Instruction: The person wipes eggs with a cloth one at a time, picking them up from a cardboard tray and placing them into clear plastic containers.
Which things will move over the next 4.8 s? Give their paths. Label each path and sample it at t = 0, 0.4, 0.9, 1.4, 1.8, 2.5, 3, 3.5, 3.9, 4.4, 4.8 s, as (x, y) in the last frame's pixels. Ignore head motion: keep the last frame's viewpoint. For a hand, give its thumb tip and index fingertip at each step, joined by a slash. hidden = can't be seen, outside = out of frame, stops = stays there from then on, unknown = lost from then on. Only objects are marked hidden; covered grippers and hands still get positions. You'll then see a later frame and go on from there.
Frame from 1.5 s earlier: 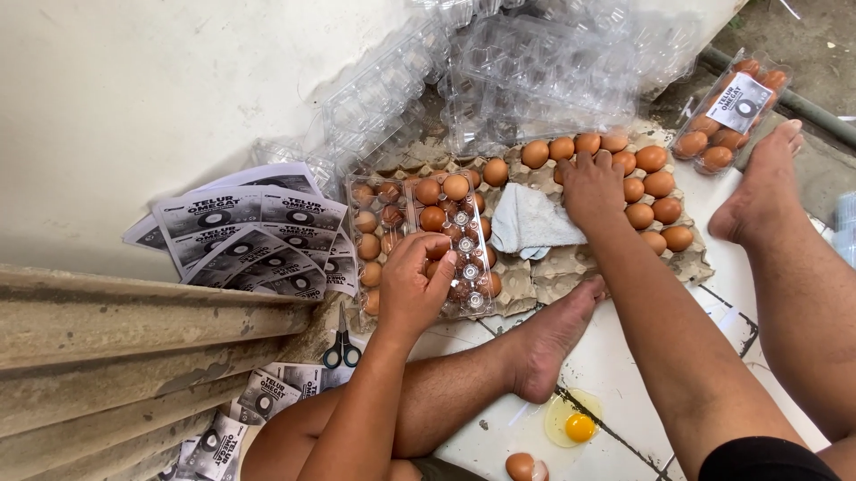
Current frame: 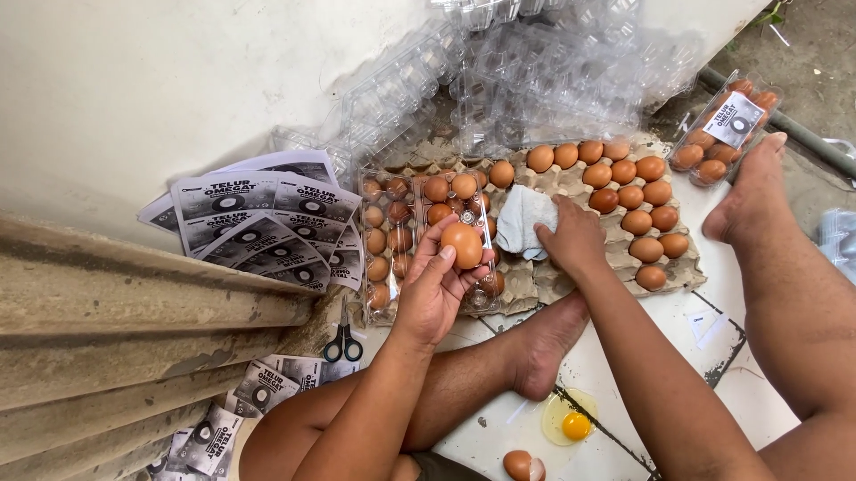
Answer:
brown egg: (461, 244) (465, 247) (469, 245) (462, 245) (455, 246) (466, 252) (452, 247) (474, 263) (468, 265) (477, 262) (484, 290)
white cloth: (526, 222) (531, 227) (513, 239) (479, 271) (475, 271) (490, 258) (473, 285) (496, 280) (532, 264) (492, 309) (575, 322)
left hand: (448, 249)/(453, 218) (452, 251)/(457, 221) (473, 256)/(460, 222) (441, 257)/(461, 247) (437, 258)/(453, 239) (454, 254)/(471, 238) (437, 246)/(463, 236) (467, 262)/(483, 249) (438, 245)/(479, 243) (459, 262)/(488, 259) (462, 289)/(489, 269)
right hand: (539, 227)/(556, 199) (537, 240)/(551, 226) (509, 246)/(529, 242) (472, 266)/(479, 236) (472, 271)/(474, 240) (496, 243)/(493, 225) (471, 287)/(475, 258) (498, 277)/(506, 251) (539, 259)/(547, 230) (482, 330)/(489, 296) (579, 331)/(586, 293)

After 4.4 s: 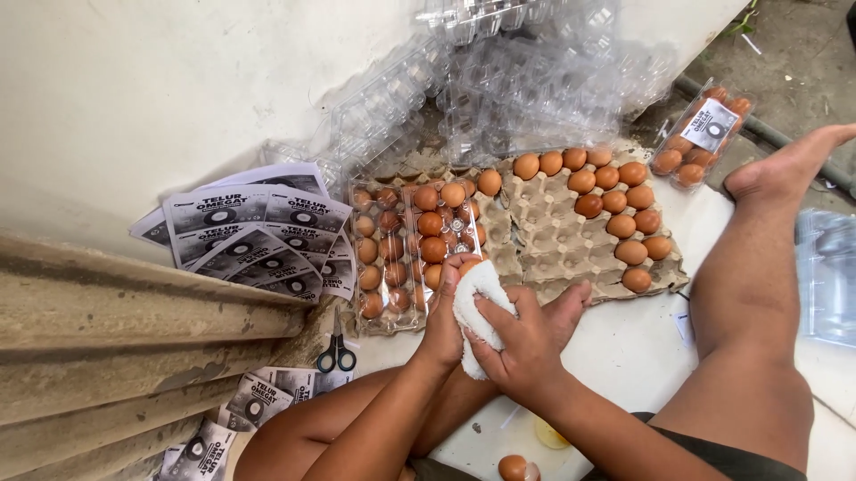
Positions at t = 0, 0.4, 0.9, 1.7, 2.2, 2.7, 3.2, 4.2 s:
brown egg: (468, 269) (478, 299) (492, 321) (483, 326) (481, 326) (482, 330) stops
white cloth: (481, 313) (562, 323) (562, 334) (548, 350) (547, 349) (551, 355) (546, 359) (542, 358)
left hand: (449, 268)/(478, 265) (452, 294)/(477, 274) (486, 342)/(498, 294) (477, 346)/(492, 303) (473, 349)/(492, 303) (499, 339)/(495, 311) (512, 349)/(492, 311) (525, 347)/(497, 307)
right hand: (473, 334)/(479, 301) (566, 332)/(572, 295) (565, 348)/(571, 311) (548, 372)/(557, 333) (546, 373)/(553, 331) (555, 382)/(561, 337) (553, 384)/(548, 344) (540, 382)/(539, 359)

